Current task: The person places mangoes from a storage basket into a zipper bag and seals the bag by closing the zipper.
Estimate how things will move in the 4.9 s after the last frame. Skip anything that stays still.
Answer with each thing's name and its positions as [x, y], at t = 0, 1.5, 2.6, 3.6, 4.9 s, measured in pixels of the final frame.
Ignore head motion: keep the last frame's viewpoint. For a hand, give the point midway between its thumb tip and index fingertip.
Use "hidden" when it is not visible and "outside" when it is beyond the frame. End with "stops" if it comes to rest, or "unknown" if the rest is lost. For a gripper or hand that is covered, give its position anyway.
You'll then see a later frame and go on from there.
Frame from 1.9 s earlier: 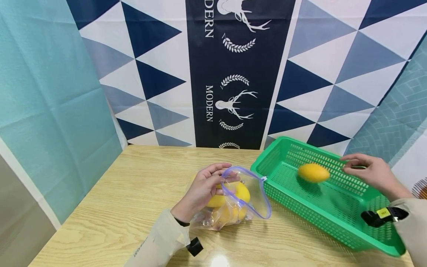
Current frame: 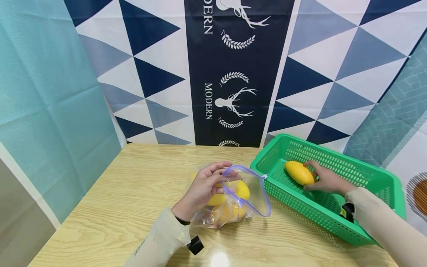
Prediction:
yellow mango: [300, 173] [293, 164] [292, 163] [296, 147] [283, 143]
right hand: [310, 177] [302, 164] [302, 161] [310, 147] [299, 145]

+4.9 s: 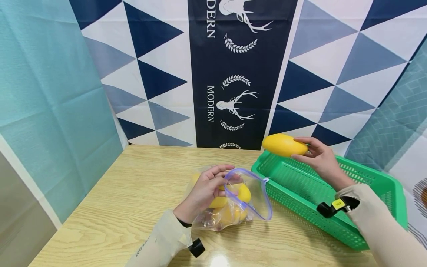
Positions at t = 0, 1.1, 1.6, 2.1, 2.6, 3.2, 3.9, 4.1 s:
yellow mango: [285, 146] [277, 158] [277, 168] [276, 181] [267, 191] [262, 193] [258, 190] [256, 186]
right hand: [300, 148] [295, 161] [298, 171] [297, 184] [287, 194] [280, 196] [271, 192] [266, 189]

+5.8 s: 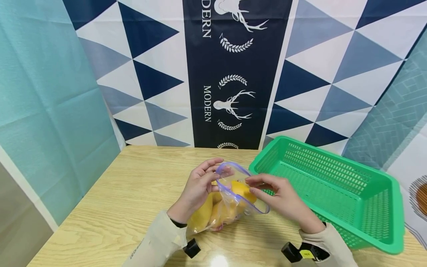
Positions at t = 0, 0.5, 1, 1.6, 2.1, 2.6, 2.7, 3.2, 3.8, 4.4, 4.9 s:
yellow mango: [243, 191] [243, 192] [243, 192] [242, 192] [238, 194] [233, 190] [232, 189] [232, 186] [227, 183] stops
clear zipper bag with purple seal and cartoon print: [223, 202] [224, 202] [224, 202] [224, 202] [225, 200] [224, 197] [224, 197] [227, 194] [227, 189] stops
left hand: [230, 166] [229, 166] [229, 166] [227, 165] [221, 161] [215, 157] [213, 156] [209, 153] [203, 149] [206, 151] [211, 160]
right hand: [255, 186] [268, 184] [265, 196] [263, 190] [266, 175] [265, 167] [265, 165] [268, 160] [267, 152] stops

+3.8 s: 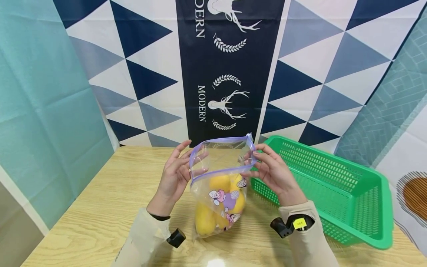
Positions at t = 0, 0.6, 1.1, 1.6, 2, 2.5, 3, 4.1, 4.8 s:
left hand: [197, 149] [201, 151] [205, 160] [204, 165] [203, 162] [202, 160] [203, 159] [198, 157] [194, 158]
right hand: [260, 151] [261, 151] [262, 150] [261, 151] [258, 154] [257, 157] [275, 152] [270, 158] [278, 161]

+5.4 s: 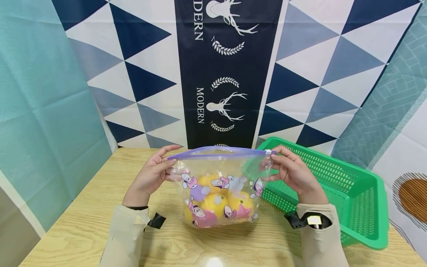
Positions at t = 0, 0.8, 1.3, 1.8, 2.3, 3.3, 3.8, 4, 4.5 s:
left hand: [185, 153] [184, 152] [186, 152] [187, 151] [202, 149] [258, 155] [267, 150] [270, 152] [269, 155]

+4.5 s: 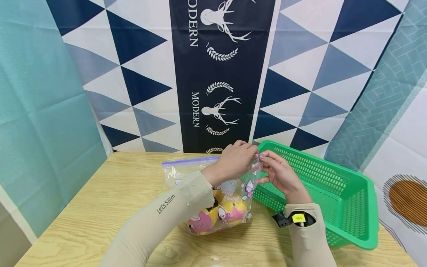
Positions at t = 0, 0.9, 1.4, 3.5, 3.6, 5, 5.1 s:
left hand: [263, 157] [259, 159] [254, 161] [233, 159] [231, 159] [223, 161] [223, 161]

